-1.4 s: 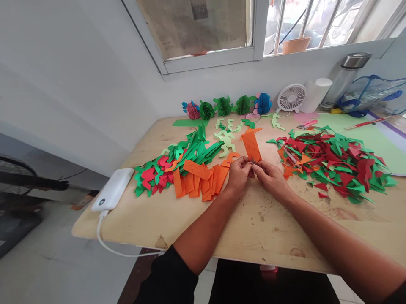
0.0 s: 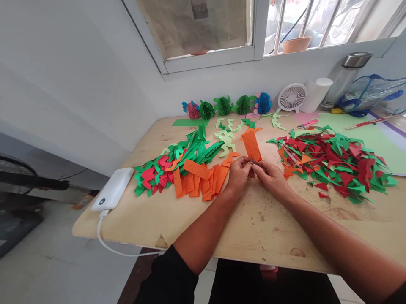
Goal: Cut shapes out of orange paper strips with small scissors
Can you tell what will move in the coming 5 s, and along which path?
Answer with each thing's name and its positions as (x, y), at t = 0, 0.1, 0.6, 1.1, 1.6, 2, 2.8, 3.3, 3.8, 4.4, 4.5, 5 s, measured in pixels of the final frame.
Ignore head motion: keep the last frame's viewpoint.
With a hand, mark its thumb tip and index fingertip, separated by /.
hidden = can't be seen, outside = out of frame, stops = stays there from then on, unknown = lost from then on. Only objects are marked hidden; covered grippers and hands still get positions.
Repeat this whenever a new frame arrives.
folded orange paper strip: (252, 148) (252, 148) (252, 148) (252, 148) (252, 148) (252, 148) (251, 147) (249, 146) (247, 145) stops
small metal scissors: (256, 165) (256, 165) (256, 165) (256, 164) (256, 164) (256, 164) (256, 163) (258, 162) (259, 160) stops
right hand: (252, 166)/(254, 175) (252, 165)/(254, 176) (252, 165)/(254, 175) (252, 165)/(255, 176) (252, 166)/(255, 176) (252, 166)/(255, 175) (253, 166)/(254, 176) (254, 165)/(257, 174) (255, 163)/(258, 172) (258, 157)/(258, 165) (258, 156)/(257, 165) (254, 157)/(254, 166)

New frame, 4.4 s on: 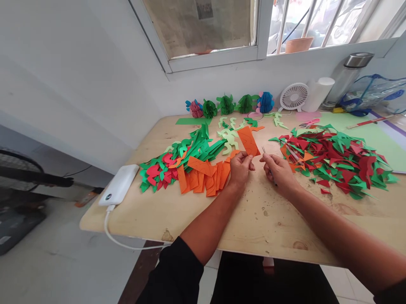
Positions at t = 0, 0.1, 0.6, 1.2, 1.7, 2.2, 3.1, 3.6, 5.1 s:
left hand: (254, 155)/(250, 159) (253, 156)/(250, 159) (254, 155)/(250, 159) (254, 156)/(251, 159) (259, 157)/(256, 161) (260, 157)/(255, 163) stops

